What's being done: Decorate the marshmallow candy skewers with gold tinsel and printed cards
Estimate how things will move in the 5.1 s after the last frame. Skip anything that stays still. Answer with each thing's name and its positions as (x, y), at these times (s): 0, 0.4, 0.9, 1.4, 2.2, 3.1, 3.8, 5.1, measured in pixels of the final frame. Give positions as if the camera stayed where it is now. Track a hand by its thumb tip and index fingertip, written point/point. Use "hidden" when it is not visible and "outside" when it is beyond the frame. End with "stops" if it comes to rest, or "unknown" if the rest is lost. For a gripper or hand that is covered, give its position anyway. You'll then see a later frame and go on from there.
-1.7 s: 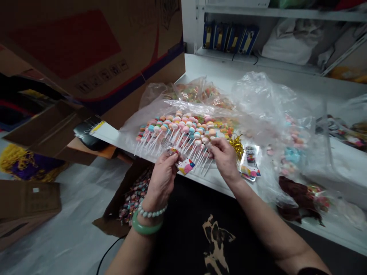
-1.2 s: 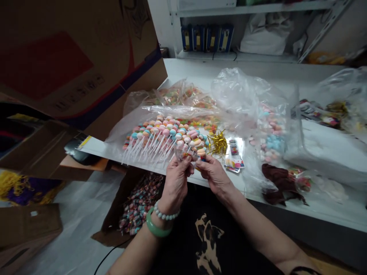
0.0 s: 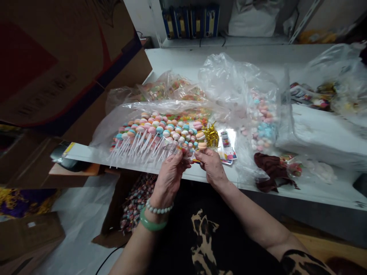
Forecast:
clear printed candy wrapper: (188, 157) (168, 150) (163, 155) (187, 155) (171, 150) (176, 151) (179, 153) (177, 150)
pink and orange marshmallow skewer: (200, 137) (196, 145) (192, 153) (191, 133) (191, 161) (188, 161) (184, 158) (182, 154)
left hand: (184, 151)/(185, 155) (160, 145)/(160, 147) (159, 146)/(155, 141) (187, 152)/(187, 150) (166, 143)/(169, 146) (181, 152)/(180, 150) (182, 153)/(184, 159) (184, 150)/(184, 150)
right hand: (193, 152)/(194, 154) (204, 158)/(202, 163) (201, 164)/(199, 166) (191, 152)/(193, 152) (206, 169)/(201, 170) (194, 173)/(195, 176) (195, 169)/(191, 171) (196, 165)/(196, 171)

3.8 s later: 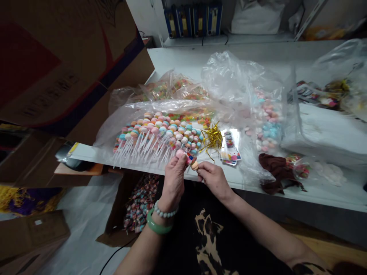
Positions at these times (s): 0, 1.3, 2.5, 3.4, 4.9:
clear printed candy wrapper: (183, 154) (182, 152) (191, 157) (186, 157) (204, 151)
pink and orange marshmallow skewer: (188, 160) (186, 155) (192, 158) (186, 158) (204, 153)
left hand: (187, 154)/(188, 161) (189, 152)/(188, 151) (202, 160)/(205, 162) (196, 161)/(201, 160) (199, 165)/(195, 173)
right hand: (199, 171)/(195, 172) (201, 167)/(200, 172) (204, 171)/(201, 174) (195, 173)/(189, 172) (205, 166)/(199, 168)

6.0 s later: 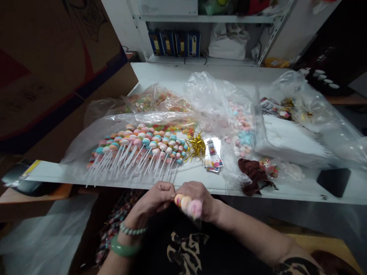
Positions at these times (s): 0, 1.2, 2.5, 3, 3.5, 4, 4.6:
clear printed candy wrapper: (190, 206) (175, 209) hidden hidden hidden hidden hidden
pink and orange marshmallow skewer: (187, 204) (176, 209) hidden hidden hidden hidden hidden
clear printed candy wrapper: (213, 153) (213, 153) (190, 186) (149, 190) (159, 179) (178, 167) (168, 155)
pink, blue and white marshmallow skewer: hidden hidden hidden (162, 147) (170, 164) (180, 149) (194, 140)
gold tinsel twist tie: (174, 198) (184, 208) hidden hidden hidden hidden hidden
left hand: (176, 195)/(169, 202) (177, 208)/(169, 216) (183, 178)/(190, 178) (142, 181)/(145, 183) (154, 168)/(156, 170) (176, 159)/(178, 158) (164, 148)/(160, 151)
right hand: (176, 204)/(179, 208) (186, 206)/(184, 209) (184, 175)/(188, 182) (157, 155)/(163, 161) (187, 176)/(190, 181) (183, 169)/(186, 174) (202, 163)/(206, 168)

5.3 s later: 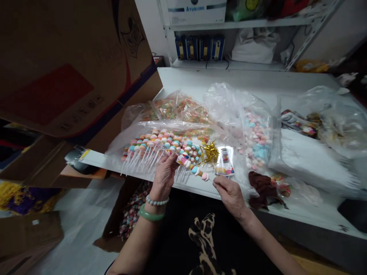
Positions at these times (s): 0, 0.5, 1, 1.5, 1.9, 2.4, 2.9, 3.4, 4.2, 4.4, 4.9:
clear printed candy wrapper: (181, 160) (185, 163) (185, 163) (184, 167) (192, 167) (187, 165) (184, 164) (192, 164) (194, 160) (192, 161) (193, 157)
pink, blue and white marshmallow skewer: (197, 171) (194, 174) (192, 168) (189, 170) (192, 167) (187, 166) (185, 166) (191, 163) (194, 160) stops
left hand: (178, 153)/(175, 153) (186, 160)/(187, 159) (190, 163)/(190, 166) (185, 160)/(187, 159) (193, 163)/(194, 164) (187, 157)/(184, 155) (184, 155)/(183, 154) (195, 159)/(192, 160) (201, 168)/(202, 171) stops
right hand: (215, 183)/(214, 188) (206, 189)/(208, 192) (206, 183)/(205, 187) (200, 181)/(203, 184) (198, 177)/(200, 180) (198, 177)/(199, 182) (196, 177)/(199, 180) (198, 170)/(202, 179) (203, 174)/(204, 180) (204, 179)/(206, 183) (207, 181)/(210, 187)

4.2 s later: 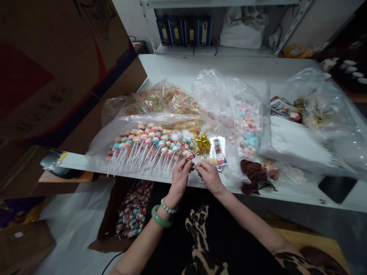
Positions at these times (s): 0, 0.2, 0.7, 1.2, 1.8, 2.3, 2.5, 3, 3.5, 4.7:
left hand: (193, 161)/(194, 164) (189, 161)/(191, 162) (191, 163)/(192, 162) (194, 169)/(194, 171) (195, 163)/(194, 164) (190, 163)/(188, 159) (189, 162)/(190, 163) (194, 167)/(194, 172) (196, 163)/(194, 161) (176, 151)/(180, 150)
right hand: (195, 167)/(196, 172) (196, 171)/(198, 176) (200, 173)/(203, 178) (198, 165)/(198, 169) (197, 167)/(197, 172) (196, 170)/(197, 175) (196, 171)/(196, 176) (197, 164)/(196, 169) (198, 162)/(200, 169) (198, 163)/(195, 161)

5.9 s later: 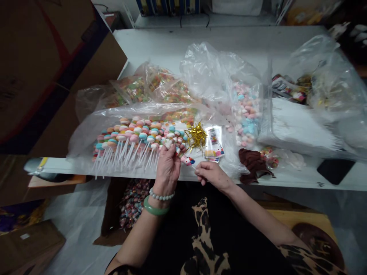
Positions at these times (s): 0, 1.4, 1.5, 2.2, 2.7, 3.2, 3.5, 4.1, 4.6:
clear printed candy wrapper: (180, 155) (183, 152) (182, 149) (182, 150) (182, 147) (184, 152) (185, 156) (183, 158) (181, 154)
pink, blue and white marshmallow skewer: (180, 155) (184, 152) (184, 151) (183, 151) (183, 148) (184, 153) (185, 156) (183, 158) (181, 154)
left hand: (176, 142)/(174, 142) (186, 161)/(187, 168) (183, 160)/(184, 166) (184, 157)/(185, 163) (185, 160)/(188, 160) (192, 157)/(193, 163) (195, 163)/(194, 170) (193, 159)/(195, 159) (189, 157)/(191, 152)
right hand: (196, 168)/(197, 172) (194, 161)/(195, 166) (194, 162)/(194, 166) (191, 164)/(192, 169) (193, 160)/(194, 165) (194, 165)/(193, 169) (194, 166)/(192, 170) (193, 168)/(190, 171) (189, 161)/(188, 161)

